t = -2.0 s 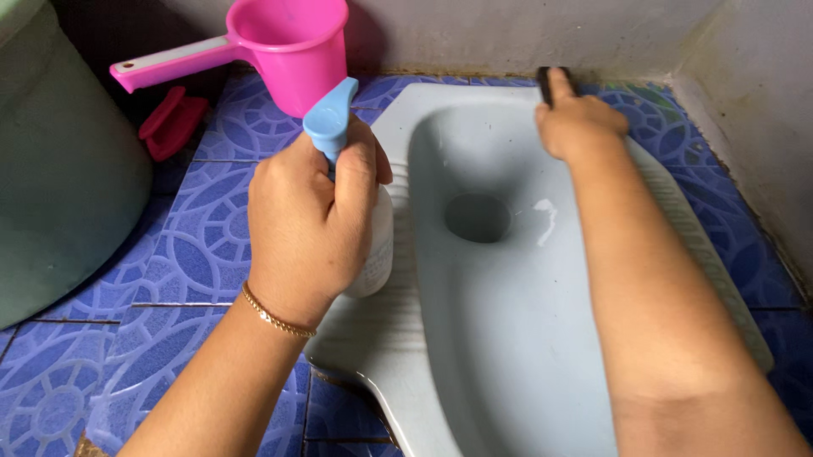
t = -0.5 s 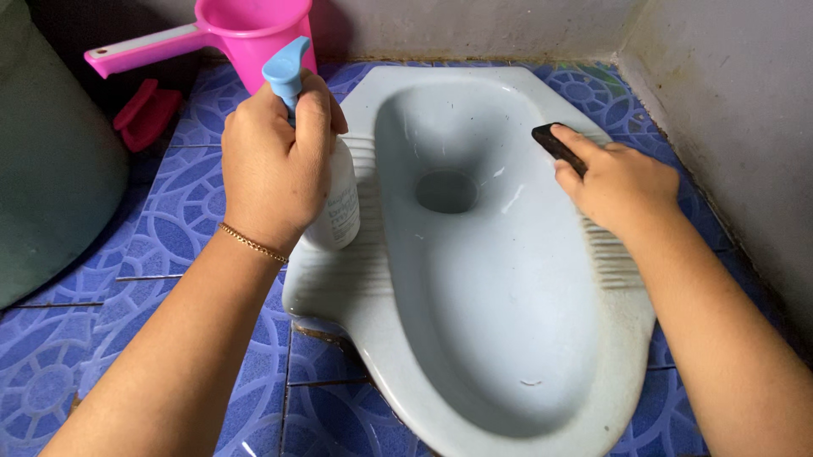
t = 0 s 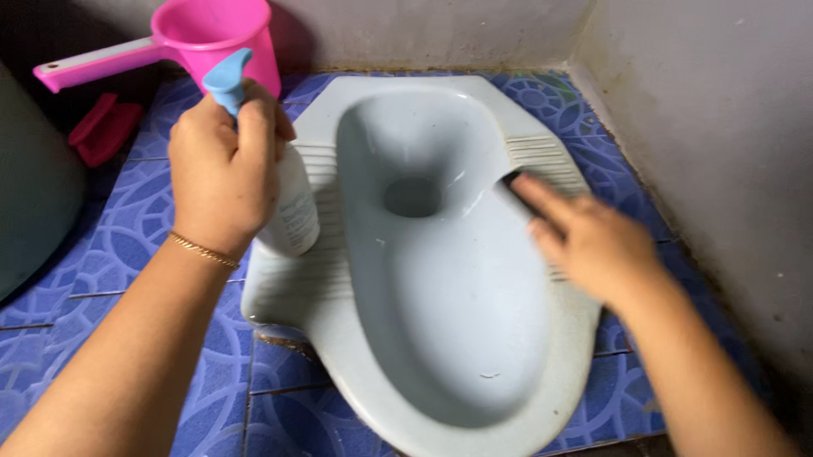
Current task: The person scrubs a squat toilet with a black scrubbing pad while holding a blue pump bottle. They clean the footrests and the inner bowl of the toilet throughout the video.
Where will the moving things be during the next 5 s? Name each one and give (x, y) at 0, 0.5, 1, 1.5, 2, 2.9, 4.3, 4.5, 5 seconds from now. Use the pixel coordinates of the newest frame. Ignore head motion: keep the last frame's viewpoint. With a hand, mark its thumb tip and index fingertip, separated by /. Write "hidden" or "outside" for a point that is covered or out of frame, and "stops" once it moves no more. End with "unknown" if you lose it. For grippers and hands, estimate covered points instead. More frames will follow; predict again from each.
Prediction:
black scrubbing pad: (527, 203) (533, 228) (554, 224) (582, 210) (585, 213) (583, 216) (556, 247) (544, 257) (547, 247)
right hand: (532, 228)/(525, 182) (533, 257)/(525, 207) (562, 247)/(555, 206) (581, 230)/(582, 183) (578, 228)/(586, 178) (580, 236)/(586, 191) (559, 274)/(553, 221) (555, 286)/(541, 236) (554, 273)/(545, 222)

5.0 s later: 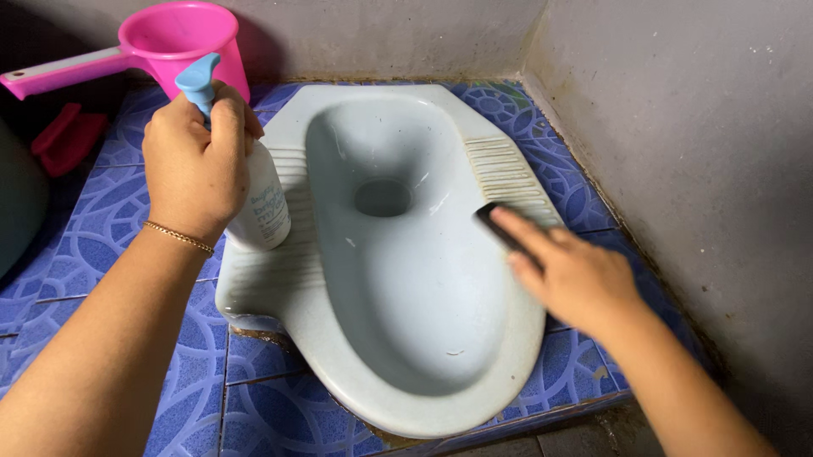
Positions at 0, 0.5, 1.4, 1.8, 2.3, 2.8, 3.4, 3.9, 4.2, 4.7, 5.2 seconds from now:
black scrubbing pad: (507, 236) (507, 227) (507, 193) (501, 191) (533, 181) (523, 157) (474, 142) (455, 202) (394, 318) (383, 243) (348, 201)
white bottle with blue pump: (255, 175) (254, 177) (251, 174) (252, 173) (252, 176) (251, 175) (256, 175) (252, 178) (250, 178) (244, 189) (245, 185)
right hand: (514, 260)/(504, 213) (506, 245)/(501, 199) (511, 211)/(509, 172) (506, 213)/(505, 173) (530, 197)/(538, 158) (518, 169)/(530, 133) (477, 160)/(475, 124) (463, 225)/(445, 198) (405, 352)/(405, 291) (388, 269)/(389, 217) (348, 221)/(352, 186)

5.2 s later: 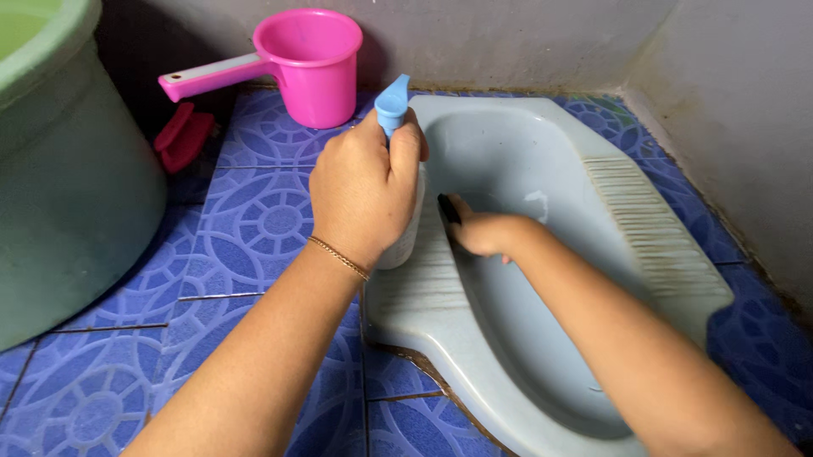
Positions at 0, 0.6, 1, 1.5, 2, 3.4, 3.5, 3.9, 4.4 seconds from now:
black scrubbing pad: (448, 211) (504, 314) (455, 215) (496, 253) (534, 260) (524, 348) (573, 378) (625, 321) (623, 316)
left hand: (407, 121)/(413, 150) (412, 121)/(418, 152) (404, 122)/(415, 147) (404, 121)/(414, 149) (401, 115)/(409, 143) (393, 113)/(401, 146) stops
right hand: (452, 231)/(451, 195) (511, 349)/(506, 279) (465, 233)/(462, 198) (497, 277)/(496, 231) (527, 288)/(528, 238) (525, 372)/(515, 325) (578, 415)/(540, 355) (643, 353)/(610, 309) (638, 349)/(609, 303)

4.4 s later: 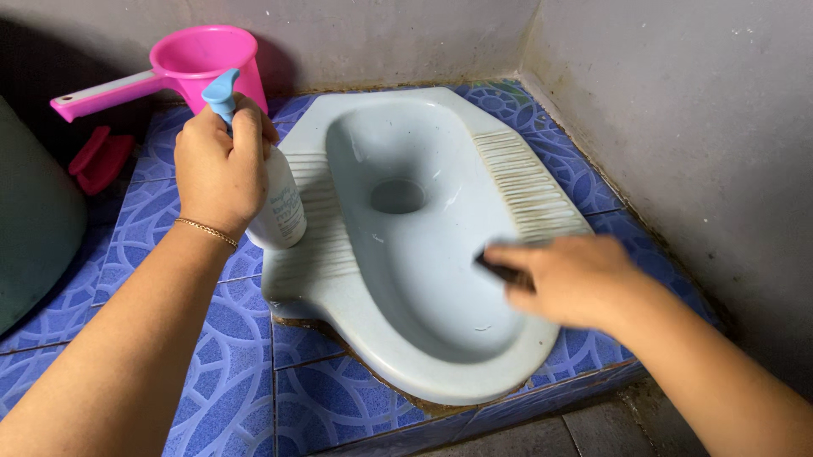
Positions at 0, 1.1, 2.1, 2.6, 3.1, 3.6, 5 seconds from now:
black scrubbing pad: (506, 272) (486, 283) (334, 212) (331, 200) (340, 225) (342, 222) (313, 212)
white bottle with blue pump: (271, 178) (267, 175) (183, 227) (191, 221) (224, 223) (243, 226) (208, 221)
left hand: (248, 109)/(271, 138) (253, 112)/(273, 129) (175, 180)/(185, 149) (216, 212)/(153, 139) (238, 204)/(204, 138) (259, 200)/(234, 149) (201, 193)/(146, 131)
right hand: (516, 297)/(497, 263) (492, 304)/(485, 271) (336, 238)/(340, 187) (330, 222)/(336, 173) (348, 255)/(349, 202) (345, 247)/(349, 194) (314, 239)/(306, 187)

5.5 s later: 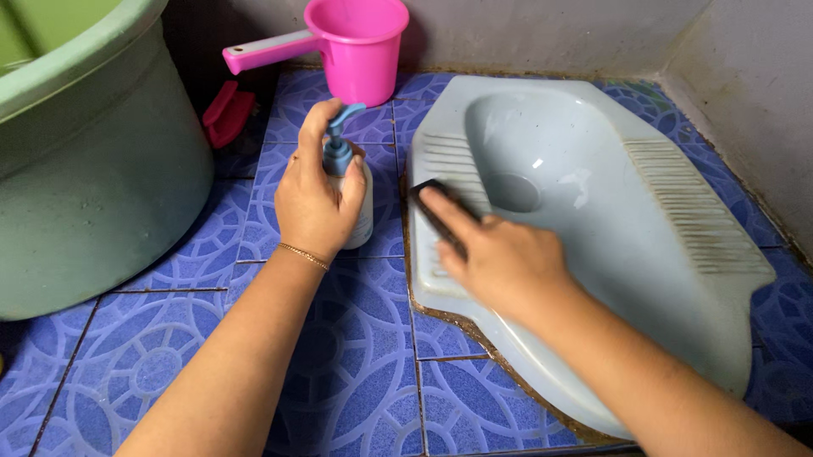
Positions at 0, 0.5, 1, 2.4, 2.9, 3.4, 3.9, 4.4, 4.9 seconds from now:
black scrubbing pad: (440, 218) (463, 201) (472, 169) (438, 197) (448, 216) (481, 205) (477, 221) (461, 253) (483, 225)
white bottle with blue pump: (347, 188) (349, 187) (350, 189) (347, 187) (346, 187) (349, 190) (350, 187) (355, 288) (354, 305)
left hand: (356, 163)/(331, 103) (356, 169)/(333, 112) (354, 172)/(332, 114) (351, 173)/(328, 106) (350, 172)/(322, 106) (351, 174)/(325, 106) (356, 172)/(329, 106) (365, 282)/(380, 255) (371, 304)/(384, 281)
right hand: (445, 252)/(432, 195) (466, 231)/(456, 181) (470, 191)/(468, 147) (443, 225)/(436, 172) (452, 250)/(447, 194) (470, 233)/(469, 180) (471, 248)/(469, 187) (472, 274)/(463, 212) (479, 260)/(475, 201)

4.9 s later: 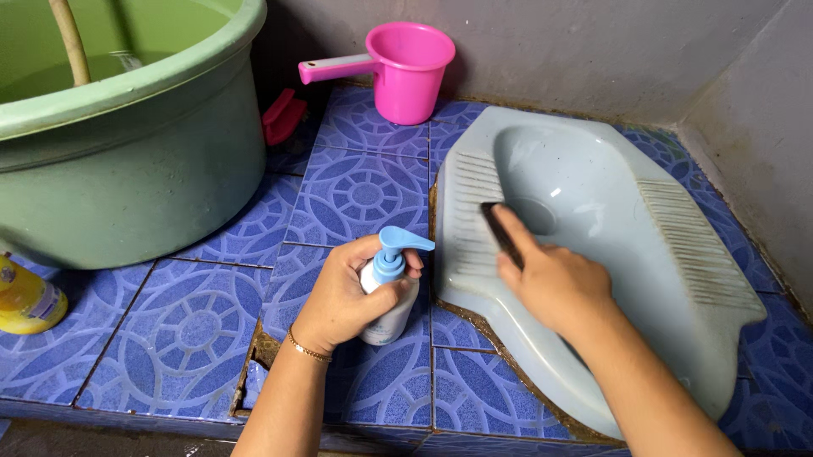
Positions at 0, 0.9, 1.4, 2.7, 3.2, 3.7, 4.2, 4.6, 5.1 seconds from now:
black scrubbing pad: (502, 235) (479, 222) (452, 204) (454, 237) (479, 252) (530, 249) (519, 263) (508, 274) (473, 296)
white bottle with blue pump: (386, 288) (393, 277) (398, 271) stops
left hand: (401, 289)/(414, 270) (409, 273)/(415, 255) (414, 271)/(421, 254) (412, 261)/(422, 246) stops
right hand: (496, 265)/(496, 212) (483, 253)/(480, 198) (464, 234)/(456, 180) (465, 257)/(457, 200) (484, 284)/(476, 227) (521, 276)/(524, 222) (514, 290)/(517, 229) (501, 305)/(505, 238) (475, 330)/(467, 258)

